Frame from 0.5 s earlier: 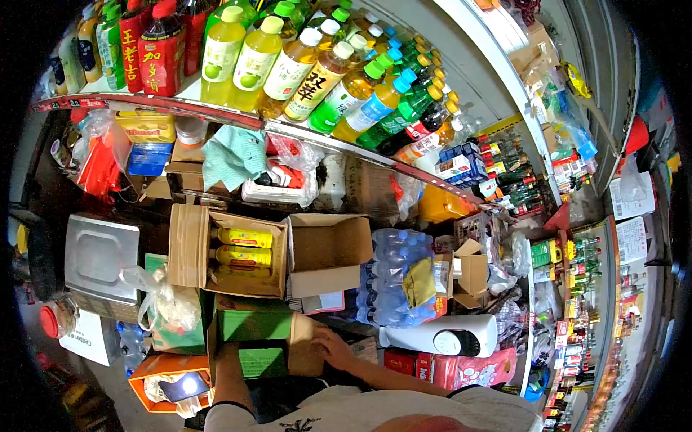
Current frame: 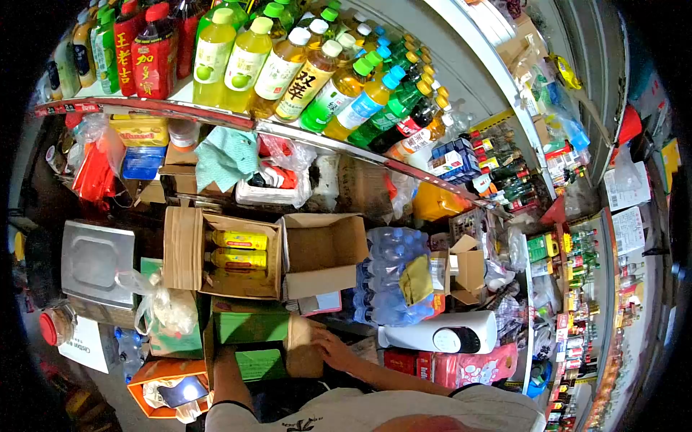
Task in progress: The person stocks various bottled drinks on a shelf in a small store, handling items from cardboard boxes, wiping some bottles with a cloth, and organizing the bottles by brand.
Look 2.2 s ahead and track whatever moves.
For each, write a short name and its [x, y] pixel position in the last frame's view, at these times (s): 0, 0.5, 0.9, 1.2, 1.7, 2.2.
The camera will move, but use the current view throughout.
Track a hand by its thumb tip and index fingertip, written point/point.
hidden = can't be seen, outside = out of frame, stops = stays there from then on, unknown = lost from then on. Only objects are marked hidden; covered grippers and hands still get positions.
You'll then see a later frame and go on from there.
cardboard box with green inner flaps: [263, 342] [263, 343] [259, 344] [259, 347] [258, 355] [257, 380]
left hand: [237, 337]/[229, 333] [237, 336]/[228, 332] [236, 338]/[226, 333] [247, 346]/[236, 340] [277, 365]/[249, 361] [281, 384]/[250, 383]
right hand: [320, 348]/[313, 341] [319, 349]/[313, 343] [320, 348]/[316, 343] [318, 349]/[314, 344] [295, 356]/[292, 334] [276, 365]/[262, 345]

